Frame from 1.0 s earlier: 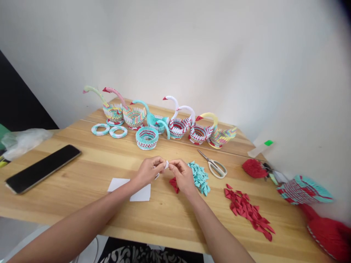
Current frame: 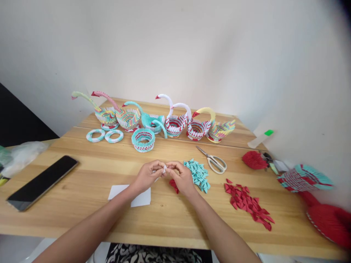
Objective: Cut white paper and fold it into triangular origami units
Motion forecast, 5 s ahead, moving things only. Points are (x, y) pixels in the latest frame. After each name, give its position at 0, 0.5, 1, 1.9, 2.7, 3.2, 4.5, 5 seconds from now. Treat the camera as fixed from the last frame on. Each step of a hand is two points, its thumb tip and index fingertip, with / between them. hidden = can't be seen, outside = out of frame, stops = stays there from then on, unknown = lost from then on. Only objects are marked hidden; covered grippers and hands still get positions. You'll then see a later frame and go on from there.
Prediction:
small white folded paper triangle: (165, 169) (166, 167) (164, 166) (167, 169) (165, 166) (157, 159) (158, 163) (159, 163)
white-handled scissors: (212, 160) (212, 160) (212, 160) (212, 160) (212, 160) (210, 159) (181, 179) (181, 179)
left hand: (167, 169)/(166, 170) (168, 170)/(167, 171) (165, 167)/(166, 173) (166, 170)/(165, 173) (164, 167)/(169, 171) (155, 158)/(156, 157) (158, 161)/(159, 162) (157, 160)/(159, 161)
right hand: (167, 169)/(166, 165) (170, 167)/(168, 166) (172, 169)/(165, 168) (171, 169)/(168, 170) (168, 168)/(166, 170) (210, 160)/(207, 161) (181, 188)/(175, 179) (182, 188)/(175, 179)

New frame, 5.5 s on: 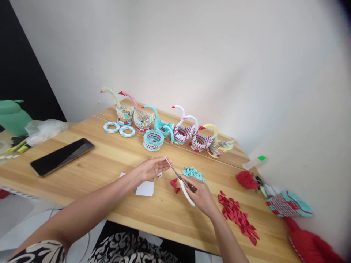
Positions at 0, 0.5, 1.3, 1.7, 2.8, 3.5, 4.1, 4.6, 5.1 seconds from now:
small white folded paper triangle: (168, 160) (168, 160) (167, 159) (166, 160) (166, 158) (169, 161) (165, 167) stops
white-handled scissors: (180, 180) (179, 179) (182, 180) (182, 180) (207, 167) stops
left hand: (166, 157)/(168, 158) (169, 158)/(168, 159) (165, 156)/(167, 157) (166, 157)/(167, 158) (166, 155)/(165, 157) (168, 157)/(166, 161) (149, 139)/(149, 141) (142, 145)/(143, 140) (141, 148)/(141, 145)
right hand: (184, 185)/(179, 176) (182, 183)/(179, 174) (181, 183)/(177, 176) (182, 183)/(178, 175) (204, 166)/(202, 162) (171, 162)/(169, 162) (168, 167)/(164, 167) stops

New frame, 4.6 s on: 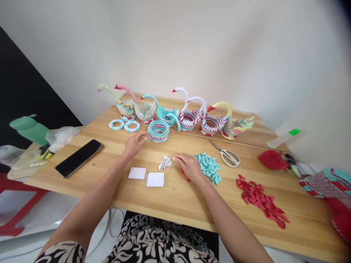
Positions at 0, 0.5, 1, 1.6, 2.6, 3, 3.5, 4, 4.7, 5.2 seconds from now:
small white folded paper triangle: (174, 159) (174, 158) (171, 156) (167, 155) (168, 152) (168, 152) (168, 152) hidden hidden hidden
white paper rectangle: (155, 179) (155, 179) (155, 179) (155, 179) (155, 179) (154, 179) (155, 180) (172, 159) stops
bunch of white origami units: (167, 163) (167, 163) (167, 163) (167, 163) (173, 158) (176, 155) stops
left hand: (147, 138)/(147, 134) (146, 141)/(147, 138) (147, 141)/(148, 139) (147, 142)/(148, 140) (146, 142)/(148, 139) (146, 142)/(148, 139) (146, 142)/(148, 139) (172, 159)/(171, 161) stops
right hand: (177, 159)/(173, 158) (177, 159)/(173, 158) (175, 160)/(170, 156) (171, 158)/(165, 158) (172, 161)/(168, 159) (157, 188)/(155, 177) (159, 179)/(156, 179) (173, 161)/(174, 158) (178, 160)/(178, 163) (177, 161)/(176, 157)

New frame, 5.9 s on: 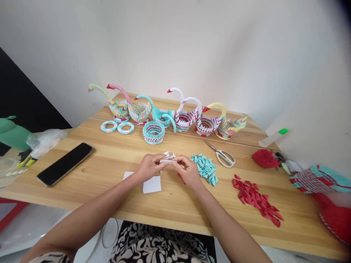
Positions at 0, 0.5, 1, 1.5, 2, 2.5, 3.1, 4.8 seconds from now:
left hand: (170, 162)/(166, 168) (170, 160)/(167, 163) (170, 160)/(165, 165) (171, 160)/(166, 165) (167, 158)/(163, 165) (169, 160)/(164, 167) (169, 158)/(163, 163) (148, 138)/(139, 127)
right hand: (173, 163)/(172, 162) (174, 166)/(171, 159) (172, 165)/(170, 156) (171, 164)/(172, 168) (169, 166)/(172, 170) (169, 167)/(172, 170) (171, 166)/(174, 170) (169, 168)/(172, 172)

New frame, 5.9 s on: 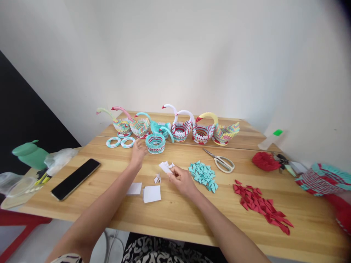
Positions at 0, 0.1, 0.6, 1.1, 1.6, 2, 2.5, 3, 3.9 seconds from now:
white paper rectangle: (166, 168) (170, 163) (172, 163) (168, 167) (168, 167) (169, 164) (173, 166) (170, 166) (171, 168)
right hand: (168, 173)/(171, 177) (171, 170)/(172, 174) (172, 168)/(174, 173) (175, 168)/(171, 164) (175, 169)/(167, 169) (174, 168)/(171, 169) (175, 167)/(175, 170) (174, 170)/(171, 171) (175, 168)/(175, 169)

